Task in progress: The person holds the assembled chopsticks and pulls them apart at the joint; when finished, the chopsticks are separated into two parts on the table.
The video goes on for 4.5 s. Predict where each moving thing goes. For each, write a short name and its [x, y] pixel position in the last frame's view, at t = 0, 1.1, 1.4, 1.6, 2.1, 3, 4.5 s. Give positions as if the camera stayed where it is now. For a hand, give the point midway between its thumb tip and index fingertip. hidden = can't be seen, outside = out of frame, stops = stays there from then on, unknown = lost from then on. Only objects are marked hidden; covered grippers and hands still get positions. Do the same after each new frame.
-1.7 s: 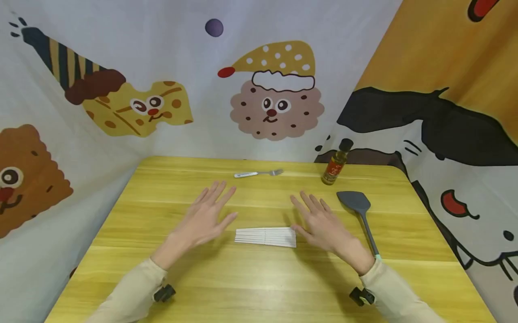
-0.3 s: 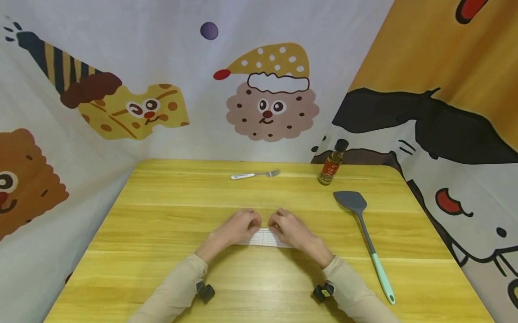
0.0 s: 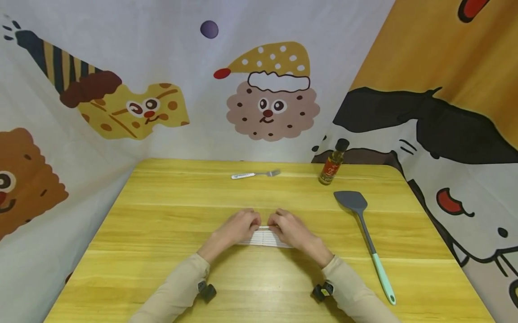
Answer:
white chopstick tip half: [253, 228] [255, 218] [213, 200] [219, 196] [241, 176] [249, 182] [244, 182]
white chopstick handle half: [272, 228] [271, 218] [308, 208] [300, 202] [286, 177] [292, 182] [296, 183]
left hand: [260, 229] [258, 219] [218, 202] [221, 197] [244, 176] [252, 182] [255, 220]
right hand: [271, 228] [274, 219] [306, 207] [298, 202] [286, 177] [289, 181] [274, 208]

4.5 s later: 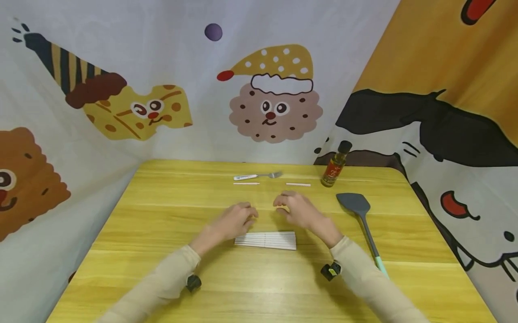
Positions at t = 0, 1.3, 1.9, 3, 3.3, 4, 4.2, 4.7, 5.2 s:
white chopstick tip half: [251, 233] [258, 227] [257, 220] [258, 216] [258, 214] [185, 187] [200, 190] [225, 188] [245, 184]
white chopstick handle half: [281, 233] [274, 225] [276, 220] [276, 218] [276, 215] [335, 207] [328, 203] [316, 192] [301, 186]
left hand: [257, 222] [259, 229] [258, 222] [257, 218] [257, 216] [185, 189] [197, 191] [224, 188] [246, 184]
right hand: [277, 210] [275, 227] [276, 221] [278, 219] [278, 216] [339, 207] [330, 204] [316, 192] [302, 187]

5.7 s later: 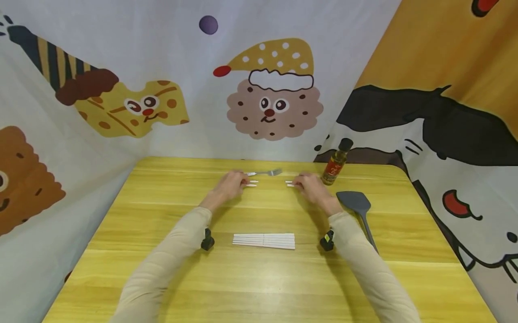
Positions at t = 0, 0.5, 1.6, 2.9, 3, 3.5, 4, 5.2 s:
white chopstick tip half: [248, 235] [248, 235] [248, 235] [256, 234] [256, 234] [256, 230] [256, 226] [197, 201]
white chopstick handle half: [279, 234] [279, 234] [279, 234] [273, 234] [273, 234] [273, 229] [273, 227] [325, 218]
left hand: [248, 185] [248, 186] [248, 185] [259, 235] [259, 235] [258, 232] [258, 229] [200, 205]
right hand: [295, 186] [294, 185] [291, 190] [274, 234] [274, 234] [273, 230] [272, 229] [327, 222]

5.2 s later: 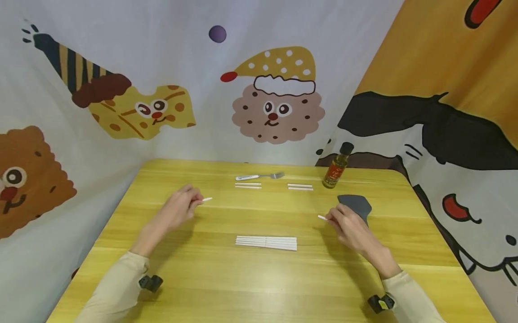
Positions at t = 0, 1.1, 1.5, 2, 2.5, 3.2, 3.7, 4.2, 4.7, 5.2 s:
white chopstick tip half: [202, 201] [231, 191] [245, 190] [251, 191] stops
white chopstick handle half: [326, 219] [316, 198] [306, 193] [298, 192] [297, 192] [296, 192] [301, 194] stops
left hand: [205, 204] [231, 191] [244, 190] [251, 191] [252, 192] [251, 192] [248, 193] [250, 207] [257, 222] [260, 234]
right hand: [328, 223] [320, 198] [310, 193] [302, 193] [300, 193] [299, 193] [296, 194] [291, 202] [284, 217] [276, 235]

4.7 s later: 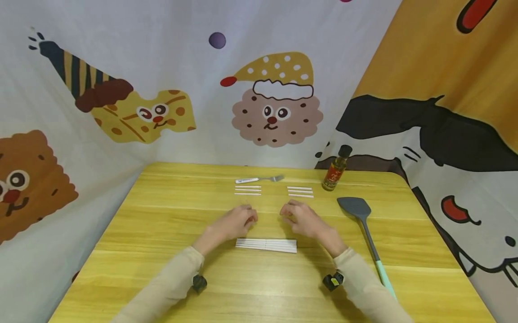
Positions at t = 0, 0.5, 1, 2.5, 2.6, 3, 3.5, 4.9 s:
white chopstick tip half: [251, 240] [251, 240] [258, 239] hidden [198, 207] [216, 205] [235, 197] [252, 198]
white chopstick handle half: [282, 240] [282, 240] [275, 239] [326, 215] [326, 213] [312, 207] [308, 200] [296, 198]
left hand: [256, 224] [259, 236] [258, 239] unknown
right hand: [283, 219] [276, 237] [275, 239] [327, 215] [327, 215] [315, 208] [310, 200] [299, 199]

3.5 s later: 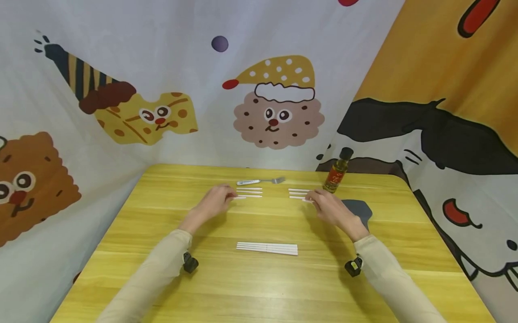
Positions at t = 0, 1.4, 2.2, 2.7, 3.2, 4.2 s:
white chopstick tip half: [236, 198] [253, 199] stops
white chopstick handle half: [309, 202] [298, 200] stops
left hand: [235, 199] [252, 200] [252, 200] [251, 198] [259, 219] [259, 241]
right hand: [311, 202] [300, 201] [300, 201] [297, 207] [285, 231] [280, 243]

